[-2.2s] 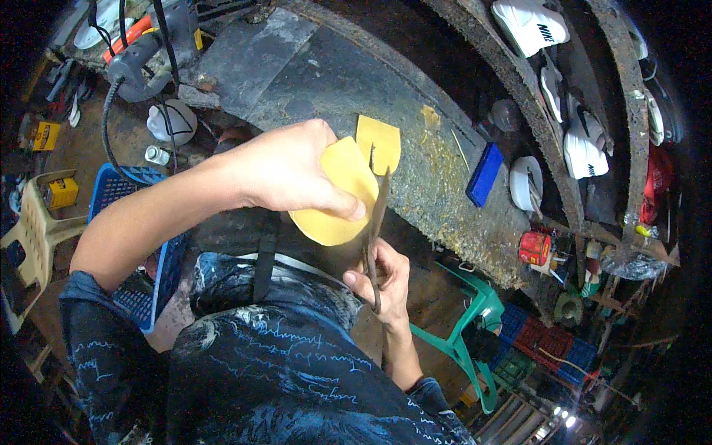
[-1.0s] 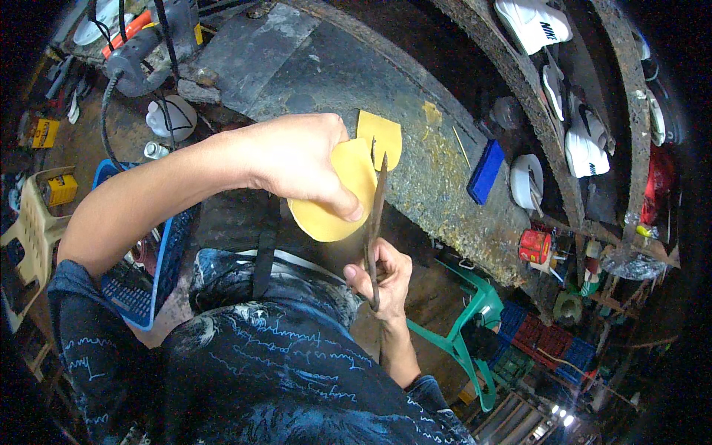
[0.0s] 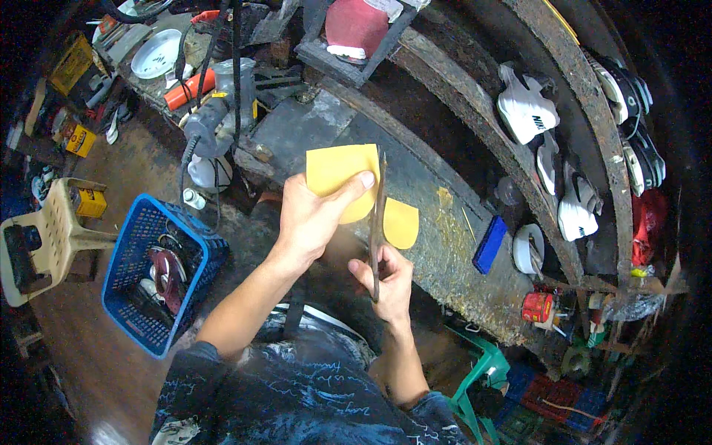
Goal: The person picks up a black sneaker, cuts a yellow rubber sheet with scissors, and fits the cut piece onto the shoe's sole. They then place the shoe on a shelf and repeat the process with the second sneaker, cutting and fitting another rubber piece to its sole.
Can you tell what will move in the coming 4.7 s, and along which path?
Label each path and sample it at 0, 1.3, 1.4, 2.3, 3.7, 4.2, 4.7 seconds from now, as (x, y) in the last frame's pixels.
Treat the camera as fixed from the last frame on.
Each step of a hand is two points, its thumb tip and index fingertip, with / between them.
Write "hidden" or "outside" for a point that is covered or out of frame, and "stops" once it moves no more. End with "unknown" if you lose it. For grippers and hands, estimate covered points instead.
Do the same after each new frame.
yellow rubber heel piece: (342, 178) (351, 182) (352, 183) stops
large metal scissors: (377, 226) (384, 218) (384, 218) (384, 212) (384, 207) stops
left hand: (367, 178)/(366, 169) (376, 184)/(373, 176) (376, 184)/(373, 176) (376, 192)/(374, 184) (376, 183)/(371, 175) stops
right hand: (350, 261)/(368, 275) (356, 249)/(374, 254) (354, 249)/(373, 258) (352, 245)/(369, 255) (356, 236)/(374, 243) (356, 235)/(374, 247) (357, 235)/(368, 249)

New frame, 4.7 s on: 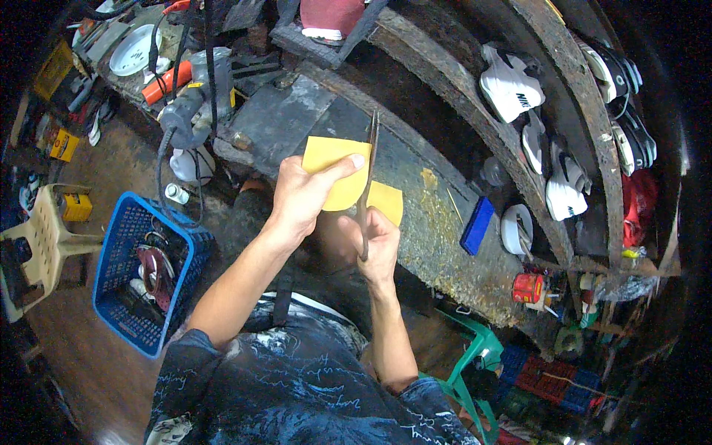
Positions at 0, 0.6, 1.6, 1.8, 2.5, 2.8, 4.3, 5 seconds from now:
yellow rubber heel piece: (336, 170) (336, 179) (303, 189) (316, 189) (331, 195) (392, 227) (425, 222) (407, 221)
large metal scissors: (366, 187) (436, 221) (438, 225) (438, 225) (438, 225) (438, 225) hidden hidden
thin yellow rubber offcut: hidden (363, 212) (352, 199) (376, 269) (471, 281) (500, 284) stops
black sneaker with white sole: (634, 141) (634, 141) (634, 141) (634, 141) (634, 141) (634, 141) (489, 218) (480, 201)
left hand: (356, 163)/(353, 158) (327, 166)/(340, 168) (283, 193)/(291, 179) (311, 199)/(303, 162) (320, 190)/(321, 172) (377, 224)/(381, 203) (405, 239)/(424, 194) (395, 221)/(415, 195)
right hand: (341, 219)/(352, 233) (435, 251)/(452, 248) (361, 218)/(366, 216) (380, 278)/(379, 274) (504, 282)/(506, 288) (399, 242)/(397, 233) (408, 270)/(445, 257) (403, 260)/(432, 255)

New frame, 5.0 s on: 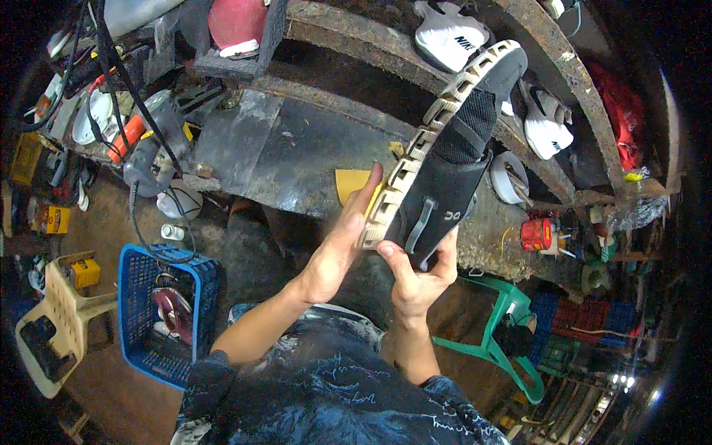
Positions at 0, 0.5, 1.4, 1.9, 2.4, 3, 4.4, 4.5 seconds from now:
yellow rubber heel piece: (373, 202) (387, 229) (391, 268) (393, 263) (387, 252) (370, 232) (268, 223) (265, 218)
black sneaker with white sole: (445, 161) (427, 165) (475, 181) (470, 183) (437, 173) (416, 170) (315, 165) (315, 165)
left hand: (355, 207)/(378, 174) (389, 251)/(389, 198) (393, 304)/(396, 255) (395, 297)/(401, 250) (386, 280)/(400, 232) (366, 243)/(369, 197) (304, 249)/(257, 162) (299, 243)/(252, 161)
right hand: (380, 243)/(409, 230) (413, 249)/(434, 210) (394, 296)/(420, 242) (395, 301)/(420, 238) (405, 282)/(426, 227) (382, 257)/(413, 221) (321, 208)/(338, 174) (314, 204)/(334, 171)

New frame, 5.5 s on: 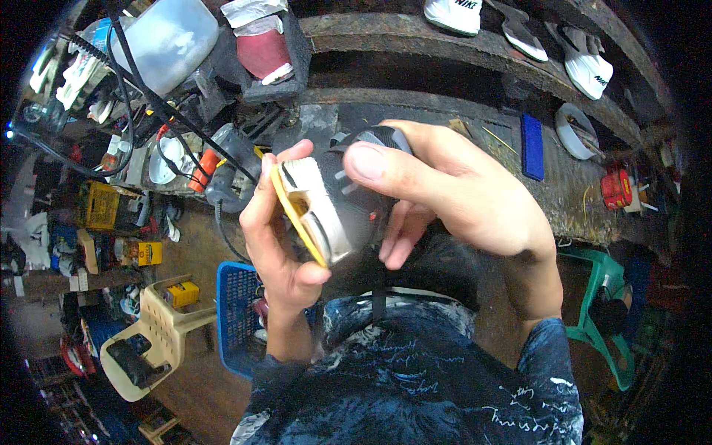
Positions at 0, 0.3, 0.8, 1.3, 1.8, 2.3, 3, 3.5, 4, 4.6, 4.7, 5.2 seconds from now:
yellow rubber heel piece: (296, 218) (291, 186) (337, 178) (369, 205) (366, 204) (363, 205) (376, 203) (376, 221) (377, 229) (385, 252) (382, 251) (369, 254)
black sneaker with white sole: (345, 200) (345, 189) (392, 212) (412, 230) (411, 230) (412, 229) (419, 231) (413, 255) (412, 261) (431, 252) (431, 250) (427, 236)
left hand: (328, 289)/(263, 155) (271, 246)/(284, 136) (310, 194)/(329, 151) (345, 195)/(360, 166) (344, 198)/(361, 151) (338, 202)/(372, 140) (346, 231)/(397, 158) (351, 270)/(388, 179) (358, 268)/(364, 237) (374, 312)/(358, 266) (397, 314)/(356, 264) (387, 289)/(344, 271)
right hand: (350, 161)/(343, 184) (368, 220)/(347, 189) (375, 213)/(430, 140) (383, 251)/(438, 164) (382, 254)/(442, 167) (377, 270)/(444, 171) (377, 265)/(452, 231) (383, 277)/(447, 248) (406, 280)/(435, 265) (411, 310)/(422, 311) (410, 310)/(419, 309) (412, 314)/(416, 310)

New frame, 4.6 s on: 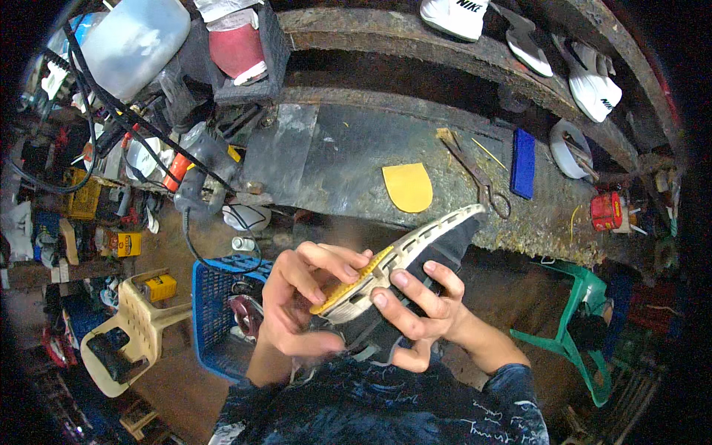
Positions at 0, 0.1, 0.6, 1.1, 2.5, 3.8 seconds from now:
yellow rubber heel piece: (350, 283) (348, 281) (335, 282) (321, 294) (413, 258) (402, 284)
black sneaker with white sole: (403, 278) (403, 275) (389, 261) (372, 272) (458, 199) (523, 224)
left hand: (337, 344)/(321, 297) (360, 346)/(319, 295) (352, 320)/(307, 297) (324, 302)/(297, 301) (429, 311)/(419, 277) (402, 329)/(414, 312)
right hand: (379, 336)/(389, 340) (377, 336)/(386, 338) (380, 339)/(384, 337) (370, 343)/(372, 341) (461, 269)/(448, 214) (419, 340)/(423, 215)

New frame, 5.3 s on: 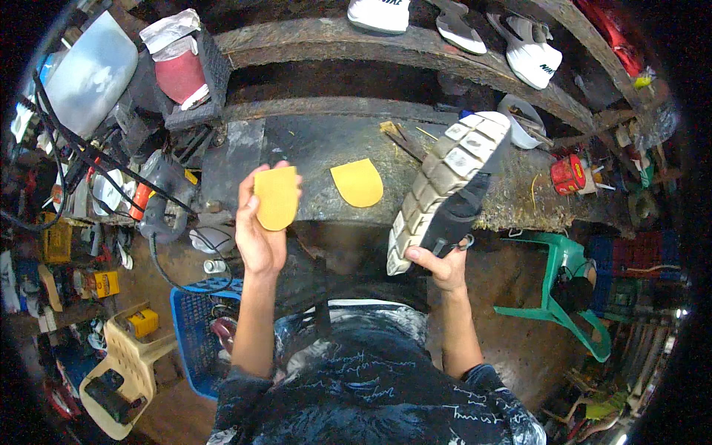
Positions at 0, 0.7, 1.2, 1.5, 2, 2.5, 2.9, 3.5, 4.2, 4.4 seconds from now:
yellow rubber heel piece: (276, 198) (312, 193) (334, 191) (293, 195) (300, 185) (327, 207) (341, 204) (311, 200) (263, 194) (263, 194)
yellow rubber heel piece: (357, 182) (363, 182) (362, 187) (325, 185) (380, 181) (370, 194) (344, 197) (307, 180) (285, 192) hidden
black sneaker with white sole: (447, 195) (463, 200) (418, 154) (383, 153) (383, 153) (383, 153) (383, 153) (383, 153) hidden hidden
black sneaker with white sole: hidden hidden outside outside outside outside outside outside (330, 101) (323, 102)
left hand: (257, 197)/(270, 171) (355, 194)/(345, 160) (342, 185)/(327, 157) (295, 182)/(271, 154) (265, 174)/(268, 160) (300, 191)/(304, 168) (336, 196)/(313, 156) (295, 170)/(288, 167) (257, 179)/(295, 151) (265, 182)/(308, 149)
right hand: (406, 253)/(425, 224) (410, 255)/(433, 217) (400, 215)/(437, 158) (386, 197)/(409, 148) (414, 176)/(405, 176) (402, 184)/(396, 184) (371, 191)/(374, 189) unknown

